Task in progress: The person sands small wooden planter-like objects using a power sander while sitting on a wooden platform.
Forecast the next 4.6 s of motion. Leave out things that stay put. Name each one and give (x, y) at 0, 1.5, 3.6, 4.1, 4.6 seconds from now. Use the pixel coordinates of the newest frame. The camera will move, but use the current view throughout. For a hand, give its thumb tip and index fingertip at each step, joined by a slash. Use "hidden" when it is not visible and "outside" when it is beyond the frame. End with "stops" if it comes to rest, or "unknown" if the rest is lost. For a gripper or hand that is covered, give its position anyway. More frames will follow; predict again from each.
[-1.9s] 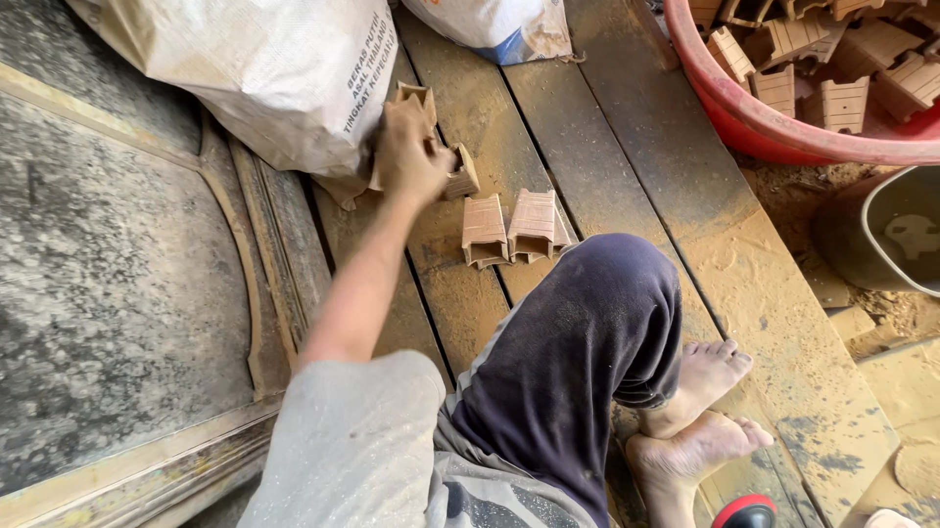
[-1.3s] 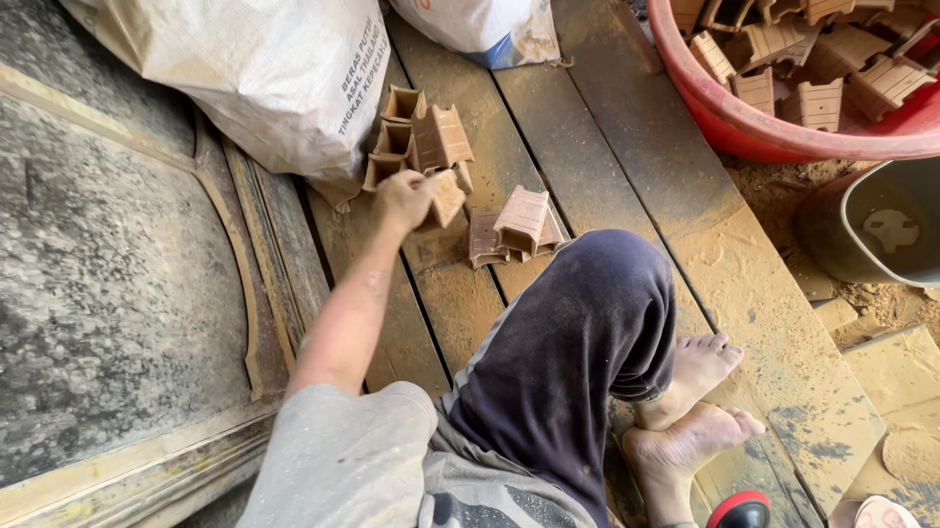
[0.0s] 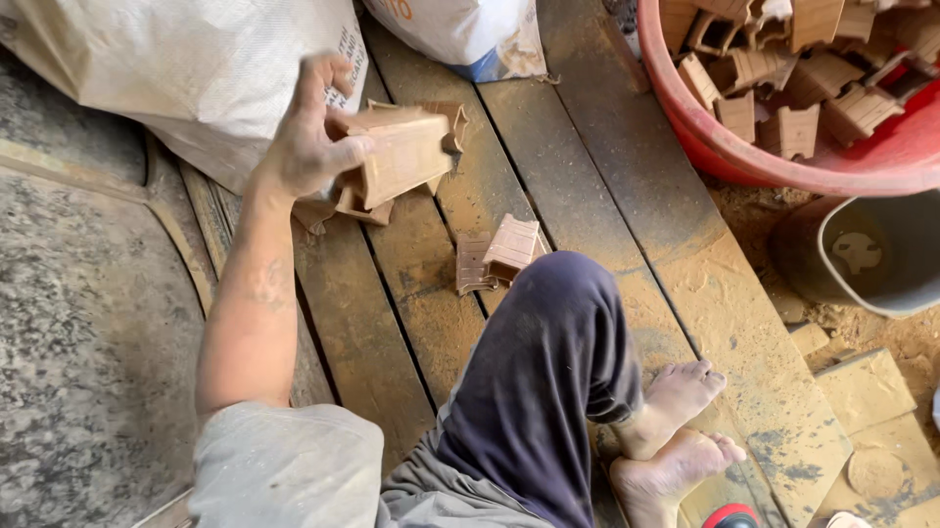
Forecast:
teal power sander with red pad: (731, 519) outside hidden outside outside
small wooden planter: (399, 154) (625, 382) (606, 231) (490, 242) (507, 247)
worn white sanding disc with brown center: hidden (788, 485) hidden outside outside
left hand: (361, 141)/(342, 90) outside (612, 201)/(614, 217) (540, 236)/(513, 196) outside
right hand: (714, 417)/(697, 349) outside unknown

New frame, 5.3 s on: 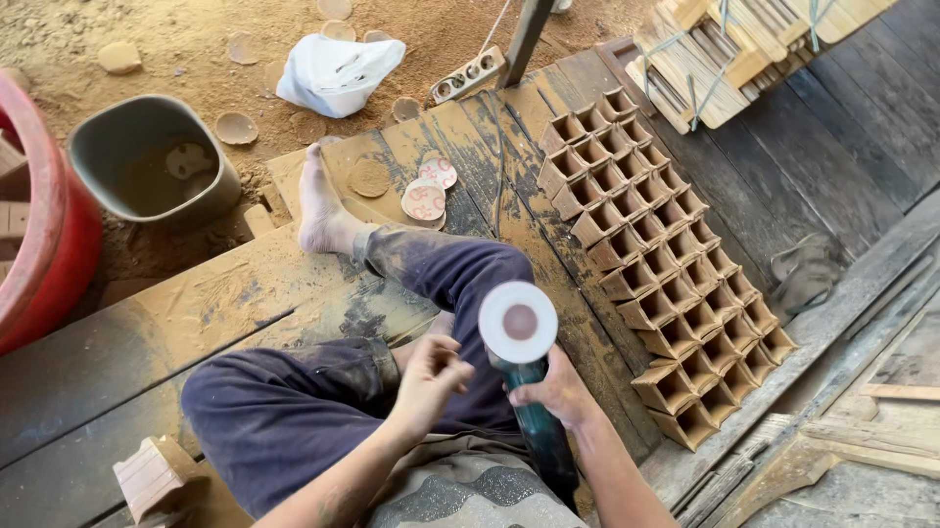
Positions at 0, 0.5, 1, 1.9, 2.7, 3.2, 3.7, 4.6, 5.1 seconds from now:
teal power sander with red pad: (529, 384) (515, 382) (514, 381) (512, 376) (505, 368) (502, 364) (500, 374) (492, 369) (504, 354)
worn white sanding disc with brown center: (519, 323) (499, 338) (496, 337) (497, 335) (489, 330) (489, 317) (368, 56) hidden hidden
maroon sanding disc with printed back: (423, 199) (423, 199) (423, 199) (423, 199) (423, 199) (423, 199) (423, 199) (425, 201) (456, 197)
left hand: (468, 368)/(456, 350) (448, 340)/(462, 331) (463, 357)/(466, 356) (494, 369)/(487, 304) (515, 372)/(513, 371) (512, 353)/(498, 354) (358, 52)/(364, 35) (427, 218)/(418, 195) (446, 201)/(438, 207)

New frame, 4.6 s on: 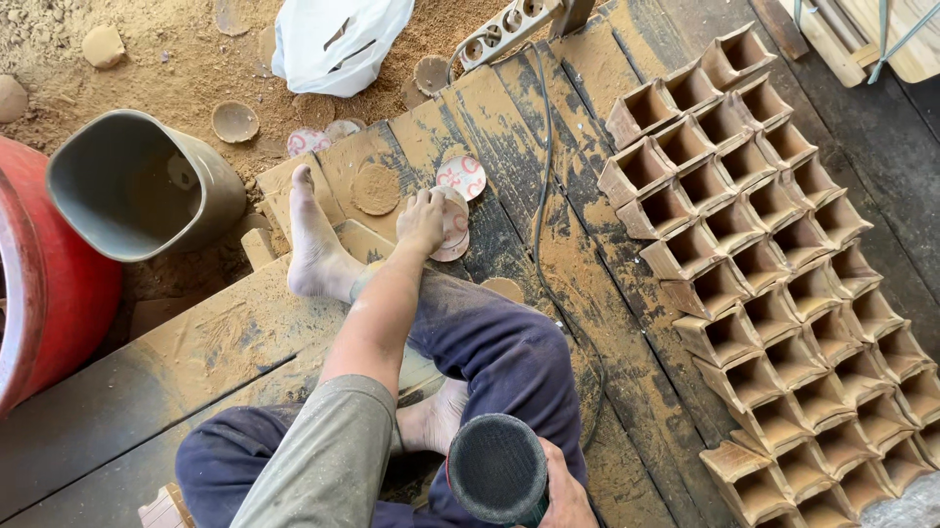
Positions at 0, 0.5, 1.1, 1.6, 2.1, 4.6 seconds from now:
teal power sander with red pad: (502, 481) (510, 491) outside outside outside outside
maroon sanding disc with printed back: (446, 213) (471, 237) (509, 525) outside outside outside
left hand: (450, 231)/(439, 201) (459, 239)/(449, 247) outside outside outside outside
right hand: (504, 521)/(533, 431) outside/(527, 445) outside/(520, 465) outside/(524, 472) outside/(523, 469) outside

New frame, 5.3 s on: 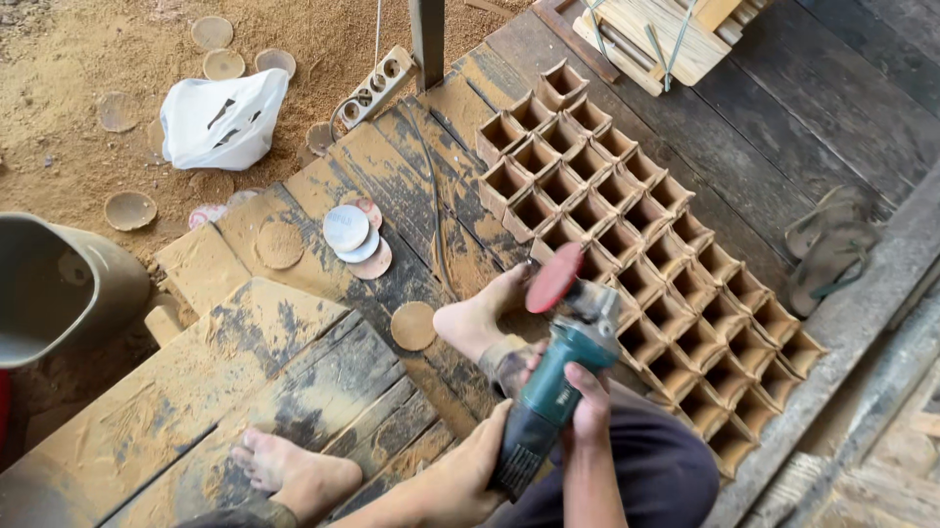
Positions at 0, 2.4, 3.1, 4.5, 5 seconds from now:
teal power sander with red pad: (555, 374) (374, 389) (279, 431) (312, 420) (296, 435)
left hand: (516, 491)/(507, 401) (271, 416)/(286, 401) (251, 397)/(286, 406) (287, 411)/(314, 410) (269, 414)/(303, 411)
right hand: (571, 368)/(550, 343) (331, 394)/(388, 340) (267, 448)/(274, 384) (319, 427)/(315, 377) (312, 452)/(313, 402)

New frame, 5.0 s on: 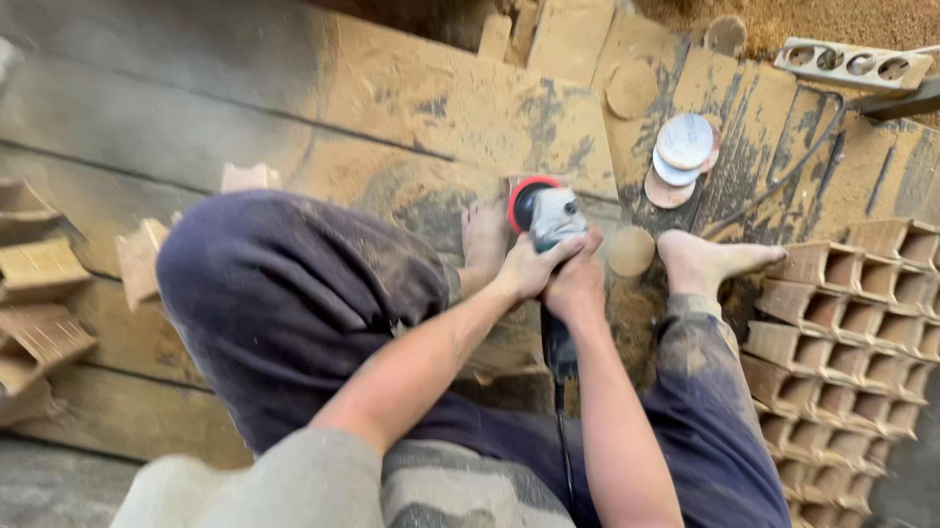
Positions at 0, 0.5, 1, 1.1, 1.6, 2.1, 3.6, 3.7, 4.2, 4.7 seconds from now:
teal power sander with red pad: (554, 249) (548, 247) (549, 230) (568, 226) (560, 227) (566, 240) (574, 245) (552, 246) (552, 246) (565, 258)
left hand: (601, 230)/(564, 236) (598, 227)/(561, 235) (607, 208)/(569, 219) (614, 209)/(583, 219) (599, 210)/(585, 220) (614, 228)/(576, 234) (566, 231)/(539, 239) (607, 218)/(542, 222) (608, 234)/(567, 236) (608, 249)/(578, 252)
right hand: (546, 272)/(579, 241) (537, 272)/(575, 232) (538, 252)/(582, 211) (557, 247)/(600, 206) (555, 237)/(583, 211) (554, 266)/(595, 223) (549, 247)/(602, 223) (531, 252)/(581, 225) (535, 261)/(580, 231) (543, 273)/(594, 244)

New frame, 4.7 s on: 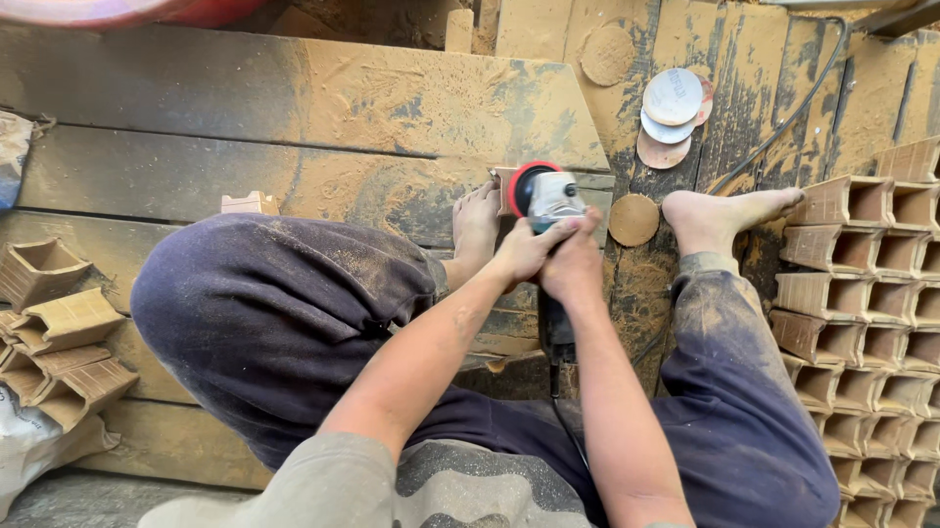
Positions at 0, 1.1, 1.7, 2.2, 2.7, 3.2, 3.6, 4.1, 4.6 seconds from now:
teal power sander with red pad: (555, 235) (556, 232) (523, 215) (530, 228) (539, 244) (620, 269) (608, 261) (531, 211) (552, 214)
small wooden planter: (505, 191) (505, 191) (505, 191) (505, 191) (505, 191) (534, 187) (526, 187) (521, 182) (513, 175)
left hand: (593, 218)/(569, 226) (601, 220)/(566, 229) (564, 184)/(536, 201) (577, 201)/(545, 212) (587, 231)/(551, 238) (515, 216)/(530, 165) (521, 176)/(523, 165) (578, 162)/(524, 181) (598, 196)/(553, 214)
right hand: (536, 253)/(584, 216) (546, 255)/(591, 214) (519, 231)/(556, 190) (517, 243)/(558, 203) (525, 267)/(568, 231) (605, 260)/(665, 248) (589, 256)/(648, 239) (517, 222)/(566, 181) (544, 229)/(587, 196)

